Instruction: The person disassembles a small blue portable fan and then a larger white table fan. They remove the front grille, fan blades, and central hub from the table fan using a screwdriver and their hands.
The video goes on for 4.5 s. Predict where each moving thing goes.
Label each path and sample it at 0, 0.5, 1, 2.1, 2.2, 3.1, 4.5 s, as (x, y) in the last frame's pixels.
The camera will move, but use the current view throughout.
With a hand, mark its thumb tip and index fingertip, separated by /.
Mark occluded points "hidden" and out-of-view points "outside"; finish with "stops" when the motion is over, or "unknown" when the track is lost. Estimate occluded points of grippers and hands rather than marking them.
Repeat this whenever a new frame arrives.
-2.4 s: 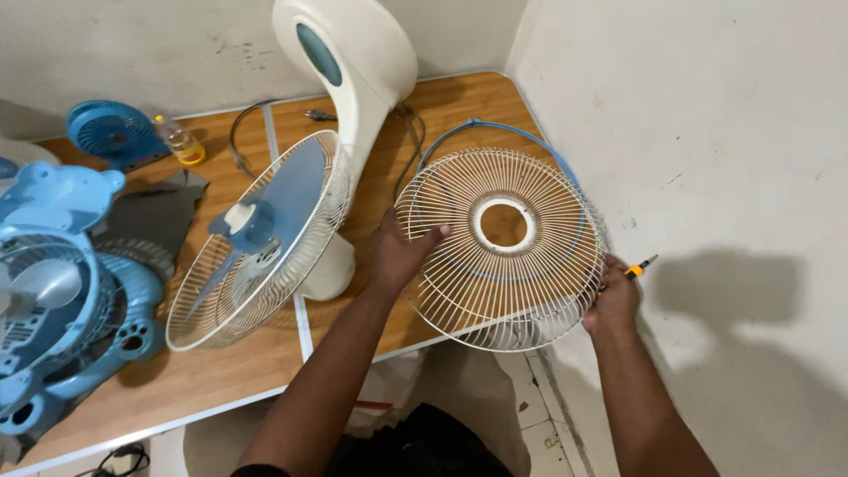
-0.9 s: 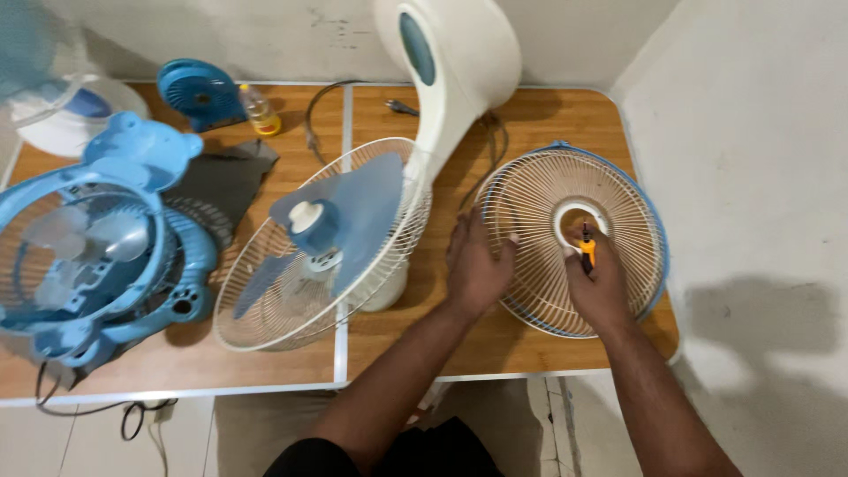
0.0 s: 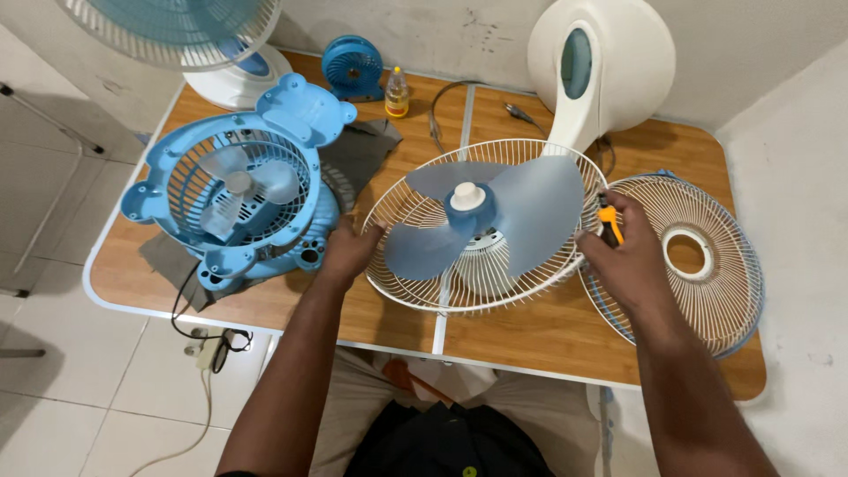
orange and black screwdriver: (610, 220) (617, 270) (593, 252) (603, 215) (600, 235) (641, 244) (614, 224)
white table fan: (550, 175) (528, 178) (531, 186) stops
translucent blue three-blade propeller: (472, 212) (488, 232) (497, 252) (490, 242) stops
white blade cap nut: (466, 196) (489, 222) (502, 247) (494, 237) stops
left hand: (382, 224)/(354, 222) (369, 225)/(377, 214) (418, 231)/(369, 185) (494, 277)/(485, 212) stops
right hand: (579, 235)/(599, 198) (592, 296)/(595, 256) (565, 268)/(587, 265) (600, 225)/(605, 226) (598, 245)/(602, 246) (636, 254)/(645, 248) (620, 236)/(611, 222)

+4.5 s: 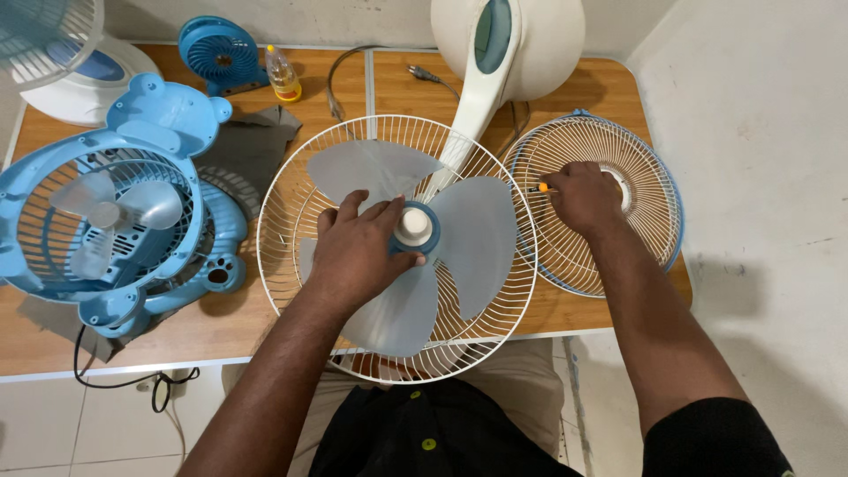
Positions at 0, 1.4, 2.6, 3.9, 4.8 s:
left hand: (421, 268)/(400, 200) (424, 273)/(395, 207) (427, 274)/(399, 227) (426, 278)/(402, 232) (423, 281)/(403, 217)
right hand: (554, 197)/(544, 183) (402, 233)/(432, 224) (404, 233)/(431, 226) (407, 225)/(434, 221) (416, 242)/(433, 220)

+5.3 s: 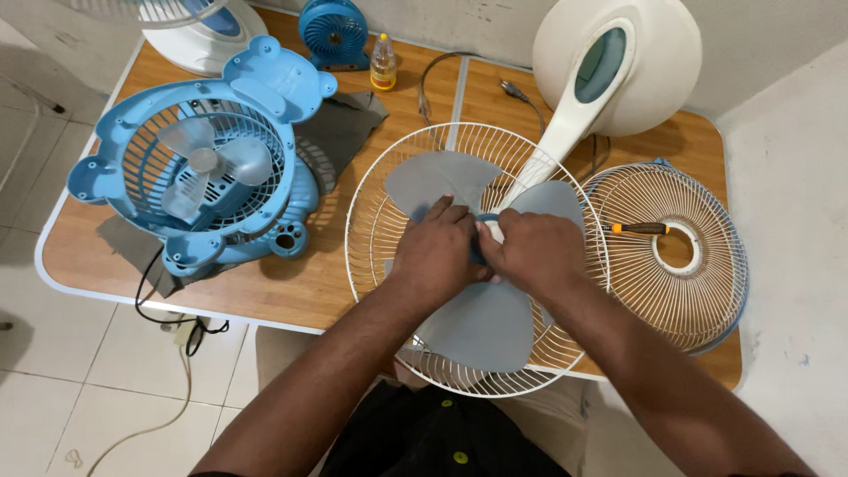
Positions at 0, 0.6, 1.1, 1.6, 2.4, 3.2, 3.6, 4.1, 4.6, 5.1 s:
left hand: (488, 283)/(474, 223) (478, 276)/(465, 223) (478, 277)/(462, 222) (478, 274)/(461, 222) (477, 276)/(459, 223) (475, 283)/(455, 214) (501, 332)/(458, 236) (515, 337)/(463, 233) (510, 339)/(462, 229) (509, 336)/(463, 226)
right hand: (479, 230)/(508, 237) (486, 252)/(507, 229) (482, 238)/(507, 229) (490, 242)/(504, 223) (497, 253)/(505, 231) (492, 254)/(500, 230) (507, 264)/(488, 234) (496, 257)/(504, 232) (498, 256)/(511, 234) (497, 256)/(492, 225)

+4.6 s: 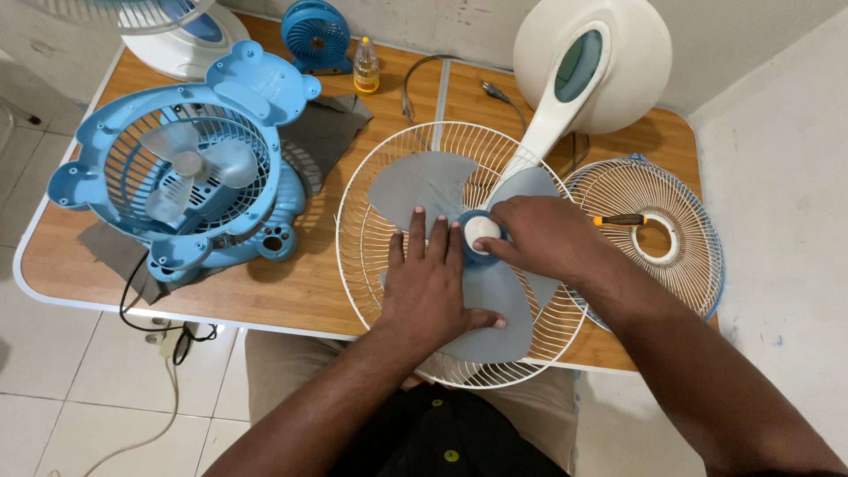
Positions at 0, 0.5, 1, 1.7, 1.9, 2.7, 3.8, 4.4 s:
right hand: (486, 250)/(499, 229) (485, 250)/(480, 220) (489, 252)/(481, 220) (488, 252)/(479, 221) (481, 247)/(497, 229) (484, 242)/(505, 231) (487, 249)/(485, 214) (492, 243)/(503, 225)

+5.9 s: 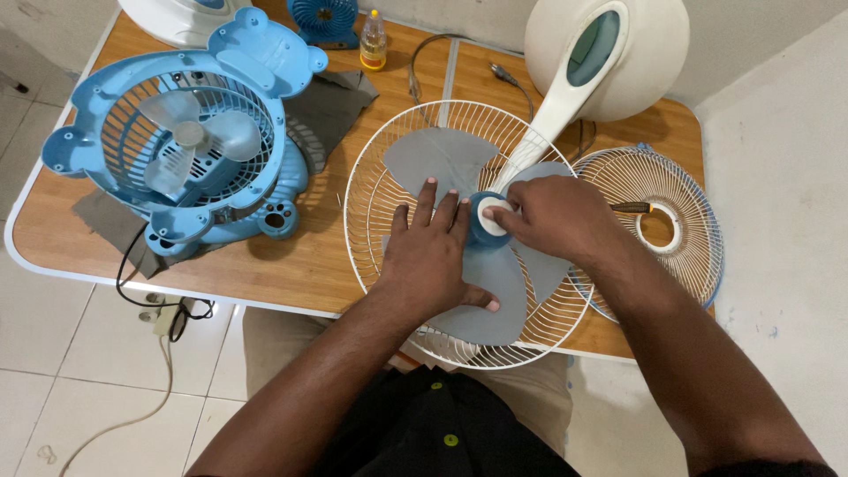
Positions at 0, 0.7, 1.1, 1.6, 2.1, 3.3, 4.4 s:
white blade cap nut: (496, 215) (509, 205) (536, 196) (590, 179) (600, 201) (598, 246) (634, 228)
left hand: (491, 316)/(461, 201) (493, 314)/(458, 200) (493, 304)/(462, 192) (501, 262)/(466, 214) (487, 265)/(481, 193) (473, 257)/(468, 198) (494, 256)/(469, 186)
right hand: (493, 217)/(515, 214) (510, 216)/(508, 196) (537, 203)/(534, 186) (584, 188)/(583, 165) (599, 206)/(601, 190) (596, 257)/(600, 237) (630, 239)/(642, 214)

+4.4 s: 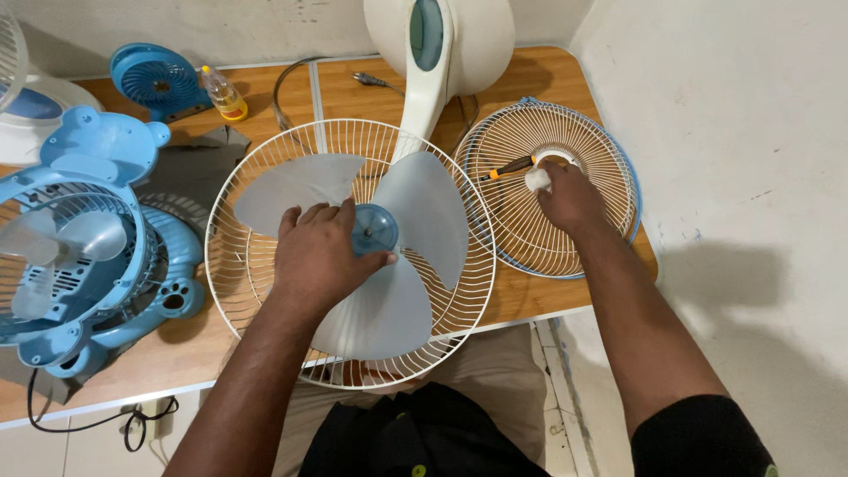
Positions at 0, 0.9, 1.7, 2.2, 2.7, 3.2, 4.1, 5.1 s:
white blade cap nut: (537, 180) (532, 183) (513, 183) (508, 187) (502, 192) stops
left hand: (391, 261)/(346, 201) (394, 264)/(351, 202) (396, 266)/(354, 206) (391, 276)/(351, 198) (379, 300)/(323, 237) (366, 310)/(320, 283) (400, 371)/(343, 265) (411, 369)/(352, 255)
right hand: (538, 192)/(543, 164) (530, 190)/(539, 169) (515, 192)/(537, 156) (456, 197)/(456, 168) (368, 247)/(372, 235) (351, 274)/(360, 207) (366, 275)/(340, 207) (366, 263)/(356, 187)

